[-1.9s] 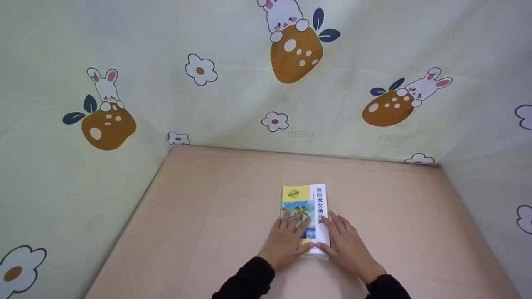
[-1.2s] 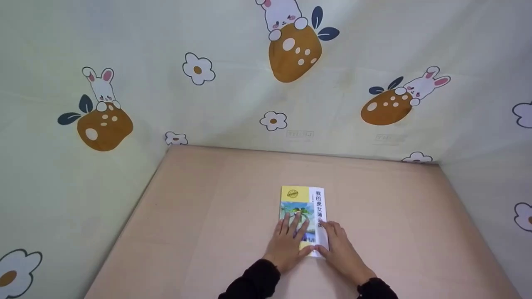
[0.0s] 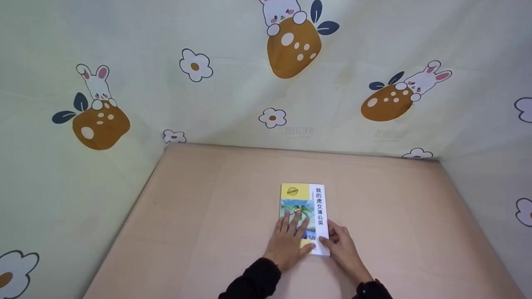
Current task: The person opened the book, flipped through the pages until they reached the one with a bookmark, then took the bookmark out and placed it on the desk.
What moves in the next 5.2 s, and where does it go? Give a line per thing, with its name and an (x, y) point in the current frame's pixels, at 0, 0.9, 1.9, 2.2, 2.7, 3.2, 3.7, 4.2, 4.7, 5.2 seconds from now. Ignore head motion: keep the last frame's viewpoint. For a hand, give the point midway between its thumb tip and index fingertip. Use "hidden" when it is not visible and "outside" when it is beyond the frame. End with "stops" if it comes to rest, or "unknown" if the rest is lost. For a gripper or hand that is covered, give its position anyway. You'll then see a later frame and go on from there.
paperback book with yellow and white cover: (303, 218) (304, 218) (304, 218) (305, 218) (305, 217) (304, 216) (304, 216) (299, 215) (289, 214) (287, 217)

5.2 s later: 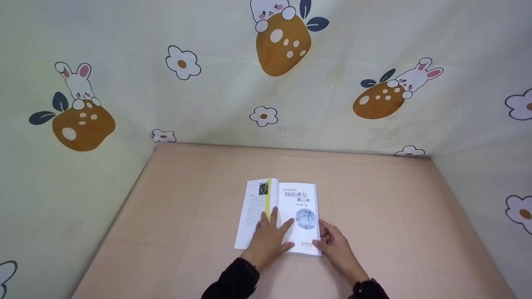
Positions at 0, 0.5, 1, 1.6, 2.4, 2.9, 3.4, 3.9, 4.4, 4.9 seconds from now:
left hand: (289, 234) (296, 238) (296, 236) (296, 236) (296, 241) (293, 240) (289, 240) (273, 221) (257, 224) (245, 240)

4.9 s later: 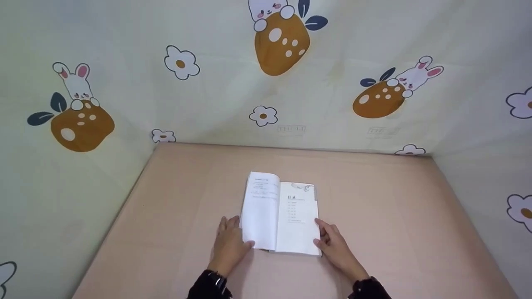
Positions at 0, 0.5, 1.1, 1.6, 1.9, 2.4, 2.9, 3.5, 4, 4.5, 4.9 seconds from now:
left hand: (245, 240) (242, 233) (267, 238) (283, 234) (292, 233) (294, 232) (294, 233) (295, 236) (294, 240) (291, 238) (282, 232)

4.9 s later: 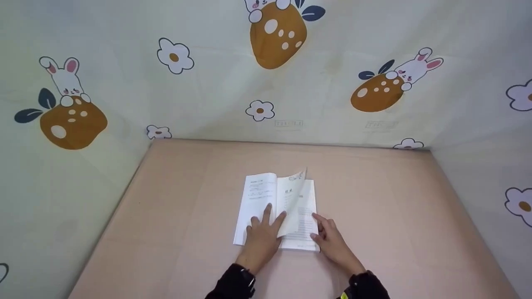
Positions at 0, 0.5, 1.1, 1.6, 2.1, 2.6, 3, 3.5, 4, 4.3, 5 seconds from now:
left hand: (280, 228) (263, 231) (245, 238) (243, 228) (272, 229) (290, 228) (293, 229) (294, 228) (294, 229) (294, 228) (295, 234)

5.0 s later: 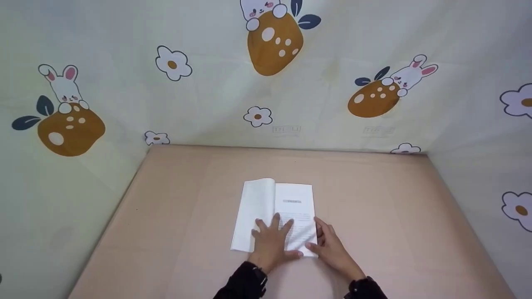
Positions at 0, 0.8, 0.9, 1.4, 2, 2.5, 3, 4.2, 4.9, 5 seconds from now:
left hand: (293, 240) (290, 239) (290, 238) (277, 232) (255, 235) (240, 240) (256, 229) (289, 233) stops

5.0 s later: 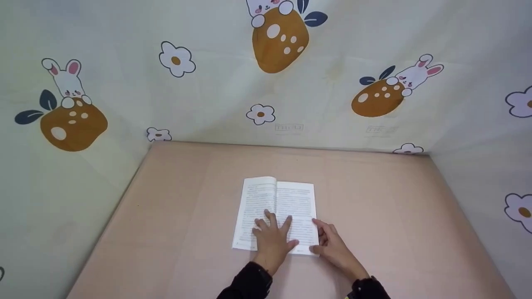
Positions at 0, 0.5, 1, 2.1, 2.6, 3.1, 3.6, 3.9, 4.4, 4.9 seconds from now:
left hand: (291, 232) (291, 231) (291, 232) (292, 239) (287, 241) (281, 236) (271, 226) (258, 221) (251, 237) (241, 228)

